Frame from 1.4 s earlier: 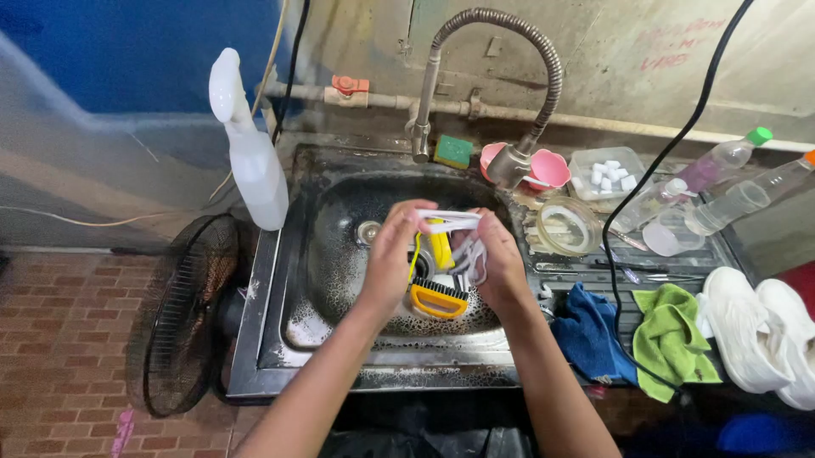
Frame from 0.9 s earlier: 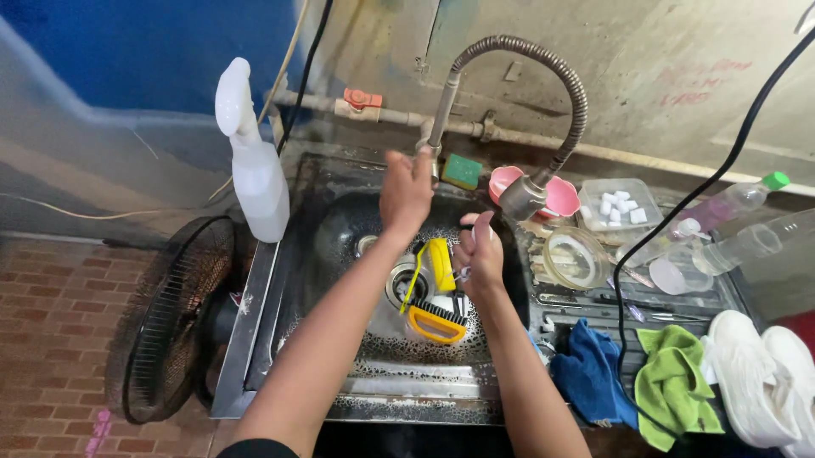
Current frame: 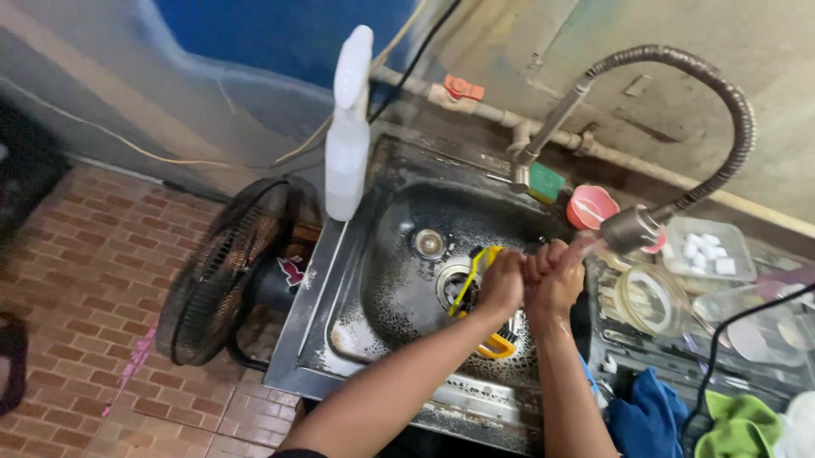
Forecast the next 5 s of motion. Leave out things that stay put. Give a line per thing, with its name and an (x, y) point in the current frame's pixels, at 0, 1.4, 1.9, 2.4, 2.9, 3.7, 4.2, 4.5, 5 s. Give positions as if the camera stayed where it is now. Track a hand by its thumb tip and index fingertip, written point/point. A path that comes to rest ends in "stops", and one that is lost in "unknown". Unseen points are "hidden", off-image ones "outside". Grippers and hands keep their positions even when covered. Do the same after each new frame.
white shoelaces: hidden hidden (554, 266) (556, 266) (551, 263) (537, 266) (523, 269) (514, 271) (532, 269)
white spray bottle: (348, 140) (348, 140) (348, 140) (348, 140) (348, 140) (348, 140) (348, 140) (366, 151) (500, 264)
metal faucet handle: (504, 177) (504, 177) (504, 177) (505, 179) (523, 178) stops
left hand: (497, 249)/(512, 261) (526, 273)/(540, 288) (525, 274)/(533, 289) (493, 195)/(489, 171) (529, 240)/(528, 250) (494, 261)/(485, 269) (393, 141)/(333, 118) (418, 104)/(418, 77) (579, 298)/(554, 276)
right hand: (593, 246)/(557, 266) (585, 243)/(561, 270) (601, 248)/(561, 270) (607, 247)/(554, 264) (607, 246)/(565, 253) (557, 239)/(544, 231) (558, 233)/(536, 260) (530, 237)/(510, 243) (564, 241)/(528, 238)

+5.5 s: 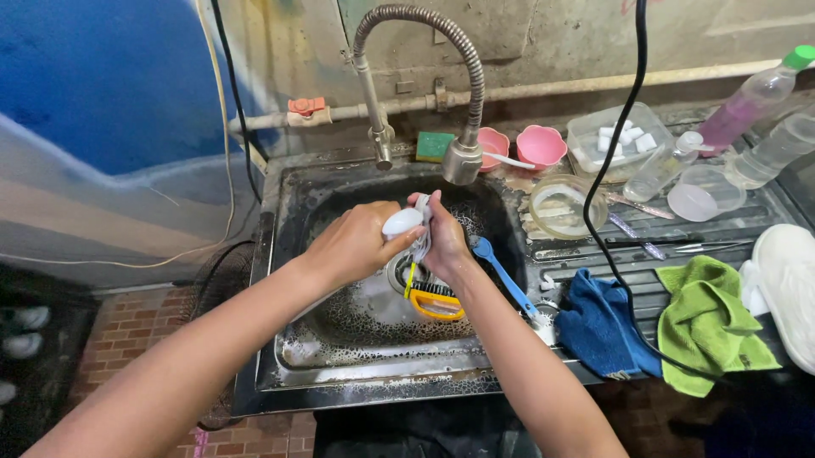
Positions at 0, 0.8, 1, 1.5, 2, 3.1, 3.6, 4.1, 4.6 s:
white shoelaces: (423, 223) (420, 224) (420, 226) (418, 227) (416, 228) (375, 223) (402, 227) (363, 235) (382, 234)
white spray bottle: (395, 232) (391, 252) (385, 247) (217, 206) (215, 191) (205, 189) stops
left hand: (420, 232)/(398, 233) (416, 255)/(393, 260) (409, 249)/(384, 252) (162, 118)/(196, 130) (178, 125)/(172, 120) (362, 213)/(392, 196) (389, 219)/(420, 209) (350, 201)/(368, 181) (378, 207)/(401, 195)
right hand: (439, 190)/(409, 198) (436, 189)/(407, 200) (437, 188)/(407, 199) (433, 187)/(408, 201) (430, 189)/(408, 202) (361, 211)/(354, 188) (389, 197)/(381, 183) (339, 226)/(333, 198) (368, 214)/(374, 184)

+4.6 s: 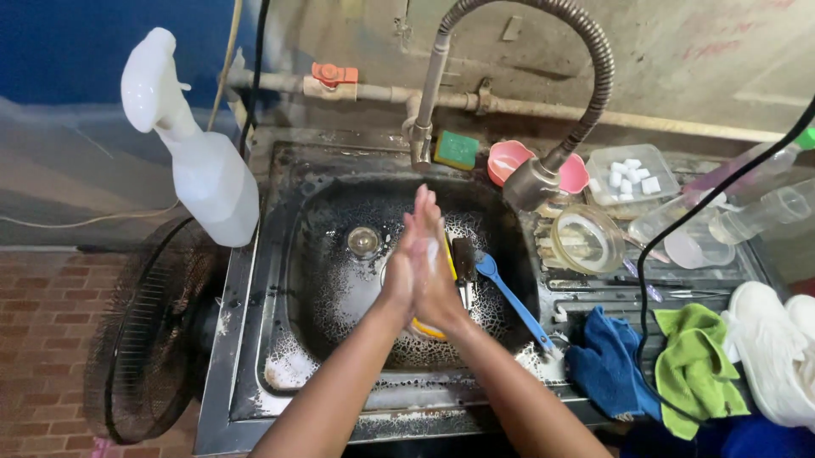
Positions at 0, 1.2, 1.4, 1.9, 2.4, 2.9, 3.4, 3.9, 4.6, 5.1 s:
white shoelaces: (420, 252) (436, 230) (466, 254) (413, 228) (474, 245) (409, 253) (436, 242) (425, 254) (428, 230) (421, 219)
left hand: (415, 217)/(435, 205) (392, 216)/(463, 215) (417, 220)/(458, 243) (380, 208)/(427, 200) (417, 225)/(476, 246) (417, 219)/(430, 207) (424, 232)/(443, 222) (426, 225)/(441, 218) (422, 229)/(441, 217) (390, 222)/(441, 209)
right hand: (426, 233)/(423, 193) (444, 205)/(424, 193) (533, 194)/(511, 219) (389, 259)/(390, 216) (506, 193)/(489, 215) (450, 230)/(451, 242) (457, 207)/(450, 200) (428, 223)/(398, 215) (420, 210)/(410, 186) (437, 214)/(423, 195)

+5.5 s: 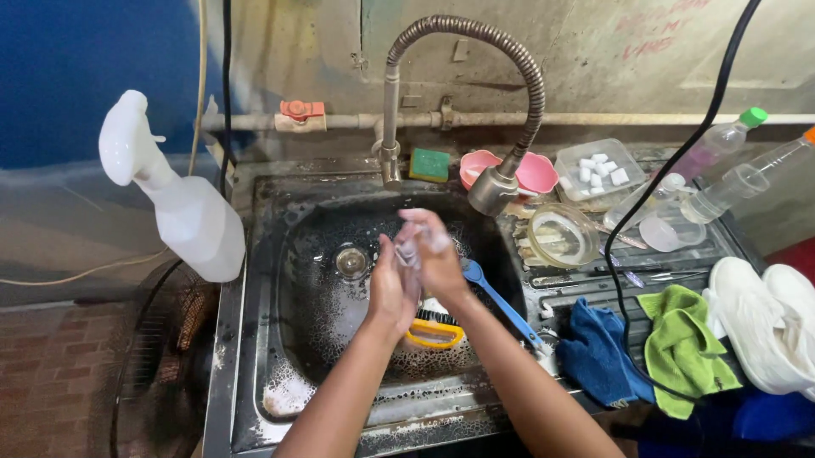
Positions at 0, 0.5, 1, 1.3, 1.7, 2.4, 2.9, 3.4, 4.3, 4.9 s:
white shoelaces: (407, 253) (421, 251) (403, 247) (394, 261) (393, 259) (429, 257) (392, 265) (408, 250) (389, 269) (475, 247)
left hand: (375, 237)/(416, 228) (412, 249)/(417, 227) (411, 253)/(422, 245) (373, 242)/(396, 229) (378, 227)/(404, 217) (431, 254)/(441, 248) (418, 236)/(437, 225) (389, 242)/(421, 237) (376, 234)/(399, 216) (398, 246)/(432, 251)
right hand: (434, 217)/(428, 226) (430, 222)/(431, 195) (426, 225)/(427, 195) (418, 236)/(415, 203) (399, 268)/(396, 236) (440, 229)/(416, 212) (402, 245)/(401, 211) (404, 242)/(403, 202) (408, 213)/(407, 186) (499, 210)/(493, 231)

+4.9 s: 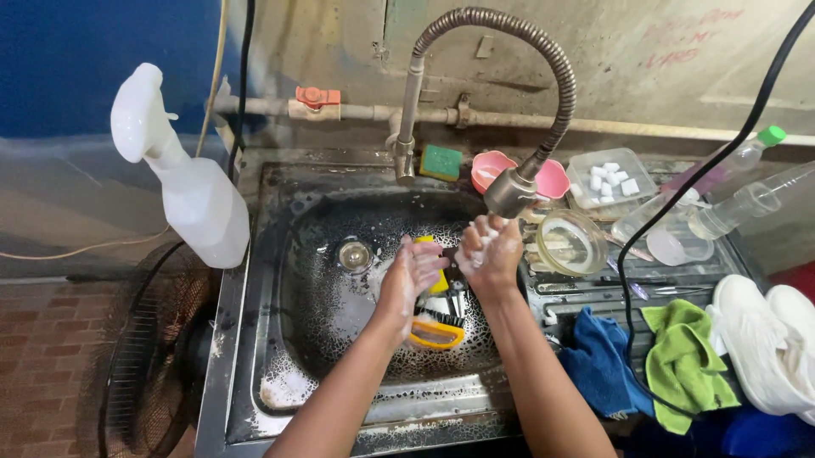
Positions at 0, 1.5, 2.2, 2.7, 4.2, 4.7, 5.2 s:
white shoelaces: (481, 244) (427, 251) (406, 257) (479, 242) (386, 264) (405, 255) (427, 256)
left hand: (405, 239)/(438, 247) (426, 250)/(432, 239) (385, 237)/(421, 226) (403, 237)/(438, 248) (369, 226)/(394, 210) (408, 245)/(421, 231) (433, 256)/(441, 262)
right hand: (508, 208)/(501, 229) (426, 237)/(400, 236) (407, 232)/(410, 192) (504, 213)/(491, 226) (364, 269)/(361, 238) (423, 220)/(429, 183) (422, 257)/(404, 228)

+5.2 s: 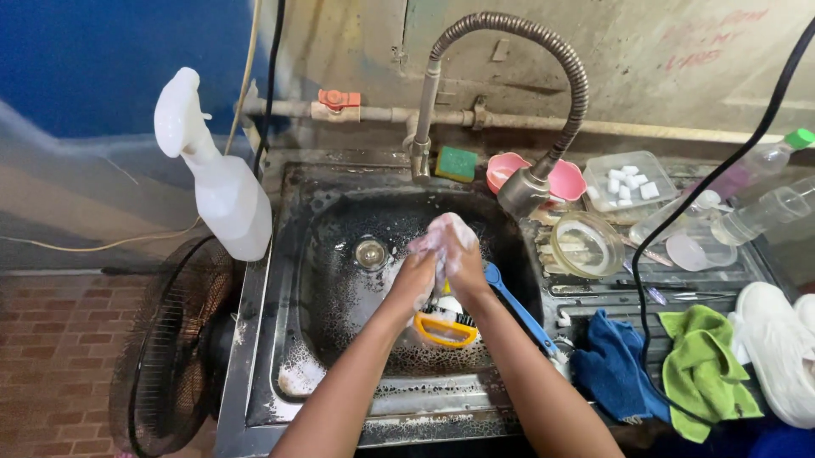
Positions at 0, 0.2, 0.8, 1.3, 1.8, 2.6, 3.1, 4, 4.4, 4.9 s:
white shoelaces: (441, 252) (400, 260) (403, 254) (428, 239) (401, 256) (416, 252) (424, 254) (413, 261) (477, 240) (402, 266)
left hand: (446, 252)/(455, 259) (382, 218)/(420, 214) (413, 220)/(435, 227) (444, 260)/(446, 266) (382, 232)/(415, 220) (409, 229)/(437, 230) (403, 222)/(431, 217) (405, 248)/(429, 232) (415, 224)/(456, 228) (392, 220)/(417, 208)
right hand: (436, 252)/(419, 225) (398, 269)/(395, 226) (401, 256)/(399, 221) (456, 220)/(426, 205) (401, 247)/(389, 218) (422, 233)/(420, 192) (437, 229)/(427, 206) (412, 250)/(392, 231) (499, 205)/(493, 223) (402, 279)/(388, 238)

